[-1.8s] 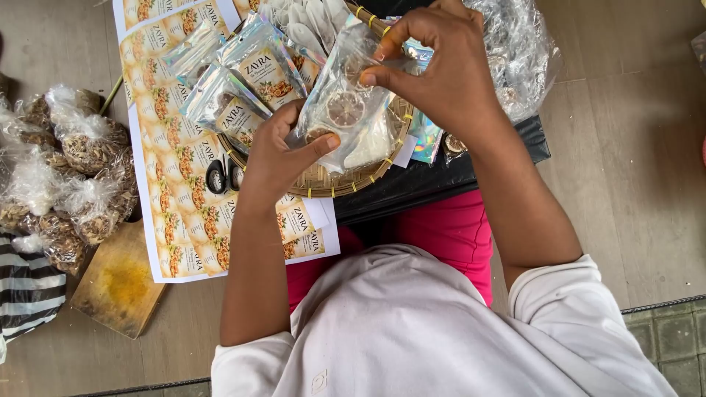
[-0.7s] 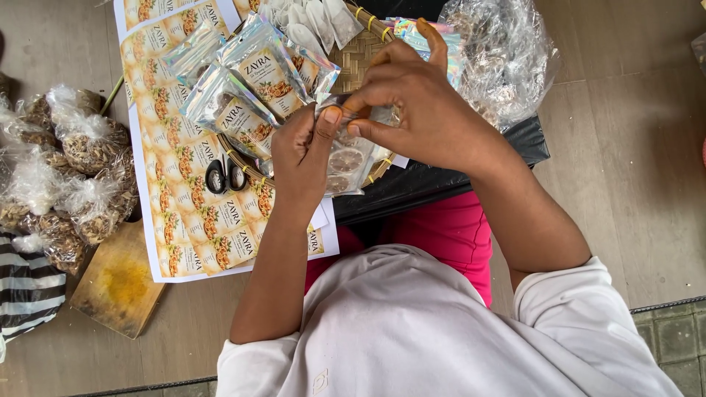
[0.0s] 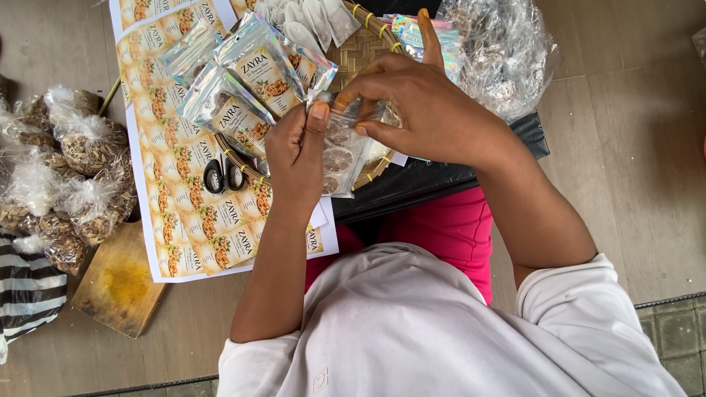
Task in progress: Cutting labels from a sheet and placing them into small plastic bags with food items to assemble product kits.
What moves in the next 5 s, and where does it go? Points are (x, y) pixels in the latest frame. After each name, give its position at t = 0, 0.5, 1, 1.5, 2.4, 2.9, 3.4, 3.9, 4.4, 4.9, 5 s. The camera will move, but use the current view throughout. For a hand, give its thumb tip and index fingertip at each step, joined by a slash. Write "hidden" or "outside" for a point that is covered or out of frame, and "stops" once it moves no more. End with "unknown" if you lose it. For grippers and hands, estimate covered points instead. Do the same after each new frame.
clear pouch with dried citrus slices: (342, 147) (336, 140) (342, 130) (343, 127) (351, 121) (347, 120) (351, 90) (348, 86) (348, 90) (360, 63) (360, 63)
left hand: (320, 107)/(316, 145) (314, 98)/(312, 136) (336, 115)/(306, 150) (326, 111)/(311, 146) (350, 129)/(352, 110) (332, 103)/(321, 137) (350, 129)/(327, 89) (337, 133)/(320, 105) (331, 103)/(308, 77) (308, 125)/(300, 92) (314, 138)/(313, 106)
right hand: (359, 129)/(343, 112) (351, 121)/(354, 102) (348, 109)/(350, 94) (358, 91)/(361, 87) (356, 94)/(366, 78) (353, 79)/(357, 72) (371, 37)/(371, 42) (370, 35)/(374, 40) (367, 40)/(364, 44) (398, 15)/(394, 5) (392, 29)/(395, 11)

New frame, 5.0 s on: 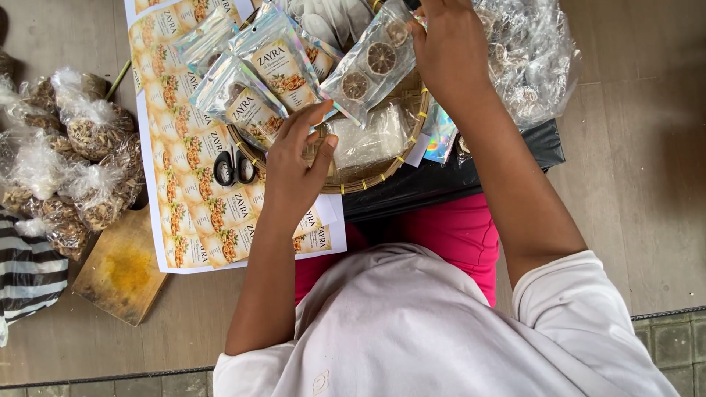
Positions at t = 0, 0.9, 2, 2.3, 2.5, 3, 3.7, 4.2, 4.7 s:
black-handled scissors: (234, 157) (223, 148) (204, 140) (195, 136) (191, 145) (252, 146) (345, 123) (347, 135) (346, 114)
partly cut ZAYRA label sheet: (192, 135) (192, 135) (172, 127) (171, 121) (171, 124) (179, 135) (238, 91) (236, 101) (229, 109)
left hand: (331, 136)/(332, 103) (241, 163)/(209, 134) (218, 151)/(217, 121) (204, 154)/(206, 115) (200, 163)/(204, 123) (259, 181)/(261, 128) (342, 132)/(356, 94) (344, 143)/(341, 90) (347, 122)/(331, 68)
right hand: (413, 27)/(418, 8) (291, 221)/(297, 209) (298, 220)/(271, 194) (285, 201)/(270, 203) (279, 216)/(254, 212) (294, 209)/(294, 207) (382, 147)/(369, 131) (380, 163)/(362, 151) (347, 133)/(347, 91)

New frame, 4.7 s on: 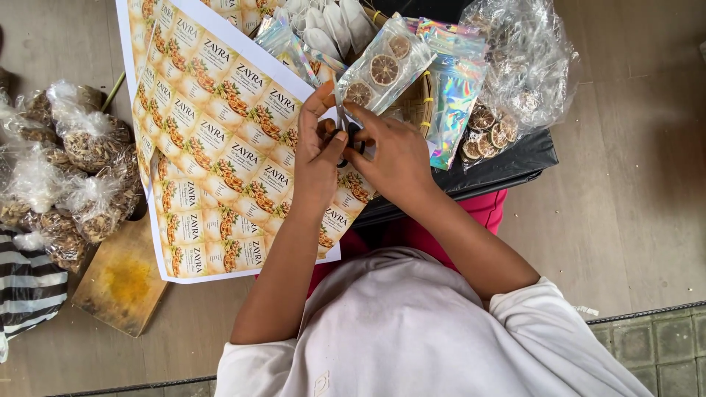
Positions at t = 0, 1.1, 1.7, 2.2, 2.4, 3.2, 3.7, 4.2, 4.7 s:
black-handled scissors: (344, 128) (423, 87) (559, 88) (555, 108) (553, 123) (522, 84) (481, 47) (524, 25) (535, 24)
partly cut ZAYRA label sheet: (229, 126) (269, 105) (380, 92) (383, 93) (383, 102) (351, 62) (335, 64) (368, 59) (381, 67)
left hand: (346, 135)/(329, 84) (361, 73)/(366, 80) (316, 93)/(318, 84) (289, 81)/(243, 49) (281, 83)/(237, 61) (252, 71)/(192, 36) (231, 77)/(143, 52) (227, 106)/(223, 87) (285, 85)/(299, 104)
right hand: (346, 146)/(345, 105) (389, 115)/(412, 84) (512, 108)/(545, 86) (521, 131)/(548, 109) (520, 144)/(542, 124) (479, 80)/(512, 69) (454, 58)/(482, 35) (493, 37)/(523, 13) (504, 11)/outside

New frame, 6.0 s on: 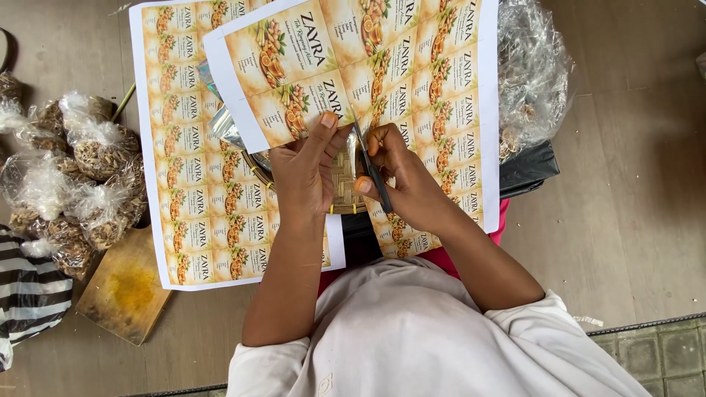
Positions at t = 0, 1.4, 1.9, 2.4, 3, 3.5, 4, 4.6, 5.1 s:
black-handled scissors: (366, 160) (368, 154) (365, 152) (365, 151) (365, 148) (366, 148) (365, 149) (369, 149) (379, 143)
left hand: (332, 126)/(319, 112) (332, 130)/(318, 115) (332, 128)/(320, 116) (343, 126)/(328, 110) (284, 121)/(252, 104) (271, 114)/(226, 76) (273, 113)/(225, 72) (278, 114)/(232, 71) (292, 109)/(249, 61)
right hand: (356, 179)/(370, 155) (355, 173)/(370, 159) (352, 174)/(370, 160) (353, 172)/(371, 158) (353, 169)/(372, 158) (356, 171)/(382, 161) (356, 172)/(382, 162) (358, 169)/(384, 161) (368, 166)/(388, 154)

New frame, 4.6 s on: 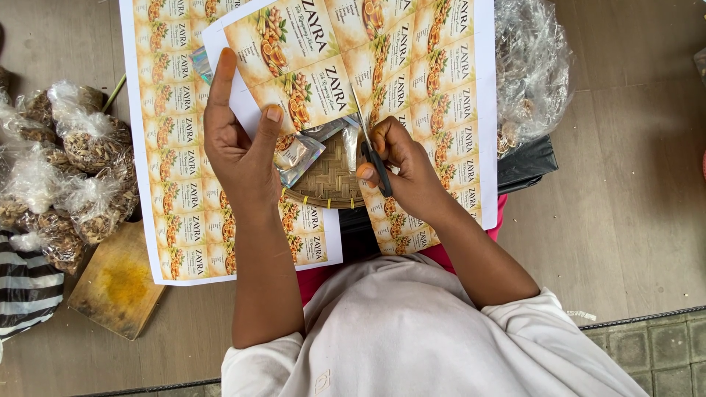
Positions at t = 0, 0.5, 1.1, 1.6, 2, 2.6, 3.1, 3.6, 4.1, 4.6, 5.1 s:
black-handled scissors: (367, 143) (379, 138) (396, 141) (404, 143) (408, 142) (410, 140) (409, 137) (416, 136) (413, 134) stops
partly cut ZAYRA label sheet: (399, 75) (410, 73) (427, 77) (432, 78) stops
left hand: (274, 106)/(227, 61) (288, 102)/(244, 52) (310, 97)/(266, 43) (317, 101)/(276, 46) (319, 103)/(282, 49) (321, 108)/(281, 54) (324, 103)/(284, 48) (329, 108)/(290, 53) (329, 110)/(293, 56) (330, 114)/(294, 61) (329, 117)/(295, 64)
right hand: (356, 164)/(383, 156) (367, 161)/(387, 148) (385, 164)/(404, 154) (396, 170)/(410, 155) (399, 165)/(413, 153) (403, 166)/(417, 151) (398, 164)/(419, 153) (407, 162)/(422, 150) (403, 160)/(420, 147) stops

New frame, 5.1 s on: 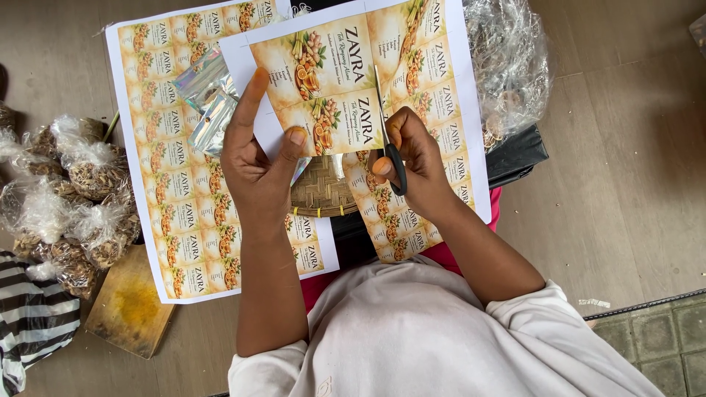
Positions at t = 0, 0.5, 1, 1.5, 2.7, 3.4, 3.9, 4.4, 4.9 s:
black-handled scissors: (386, 135) (390, 133) (386, 130) (373, 135) (408, 132) (391, 177) (357, 163) (355, 146) (374, 82)
partly cut ZAYRA label sheet: (400, 85) (403, 87) (401, 85) (392, 88) (313, 96) (311, 103) (287, 102) (252, 76) (267, 51)
left hand: (299, 129)/(260, 81) (305, 134)/(267, 86) (302, 133)/(264, 85) (286, 128)/(242, 81) (197, 135)/(192, 121) (212, 133)/(222, 104) (208, 174)/(172, 121) (207, 197)/(158, 144) (286, 171)/(238, 152)
right hand: (373, 161)/(397, 148) (377, 157)/(397, 147) (371, 157)/(398, 147) (360, 160)/(390, 151) (406, 162)/(418, 122) (349, 212)/(375, 142) (360, 185)/(356, 147) (359, 142)/(355, 119) (393, 94)/(381, 61)

